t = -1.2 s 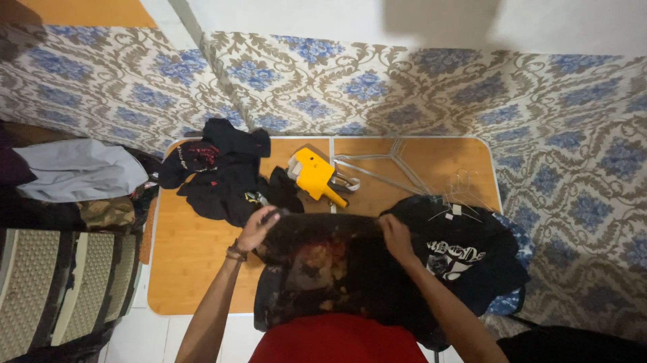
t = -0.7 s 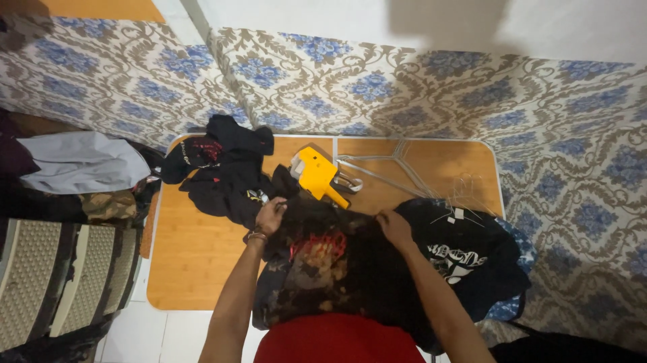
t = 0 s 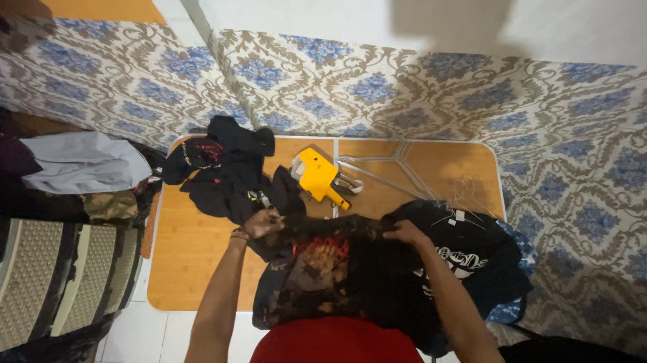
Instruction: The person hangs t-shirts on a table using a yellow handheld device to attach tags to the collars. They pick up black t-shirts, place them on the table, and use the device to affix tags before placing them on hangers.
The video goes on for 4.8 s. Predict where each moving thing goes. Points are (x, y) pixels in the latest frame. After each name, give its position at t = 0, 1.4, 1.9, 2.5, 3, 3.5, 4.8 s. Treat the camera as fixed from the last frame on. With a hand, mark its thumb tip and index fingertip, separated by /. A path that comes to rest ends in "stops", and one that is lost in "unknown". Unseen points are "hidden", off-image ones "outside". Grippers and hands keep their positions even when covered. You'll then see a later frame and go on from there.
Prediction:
black bleach-splotched t-shirt with red print: (329, 264) (323, 257) stops
yellow tagging gun: (317, 173) (317, 173) (317, 173) (317, 173) (317, 173) (316, 169) (339, 147)
left hand: (284, 228)/(281, 221) (239, 224)/(225, 218) (242, 224)/(230, 212) (302, 198)/(291, 182) (307, 223)/(310, 213) (307, 225)/(309, 214) (300, 188)/(288, 176)
right hand: (383, 236)/(394, 223) (412, 210)/(422, 213) (409, 219)/(416, 205) (362, 188)/(361, 179) (341, 175)/(339, 163) (329, 192)/(338, 174) (353, 182)/(352, 171)

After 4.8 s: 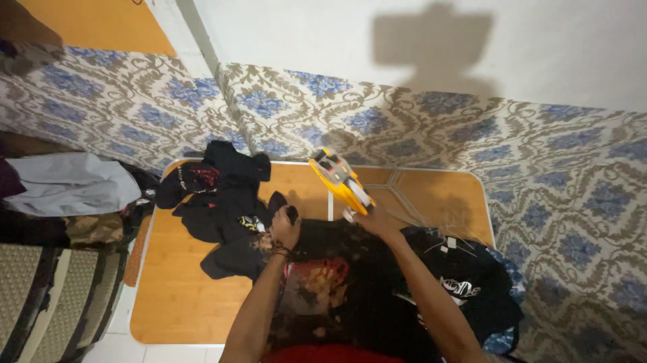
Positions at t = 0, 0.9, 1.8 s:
black bleach-splotched t-shirt with red print: (323, 283) (325, 307) (325, 307)
yellow tagging gun: (339, 179) (371, 241) (373, 252)
left hand: (299, 218)/(287, 206) (345, 239)/(344, 215) (352, 248)/(353, 226)
right hand: (352, 213)/(351, 202) (368, 281)/(366, 270) (370, 288)/(370, 286)

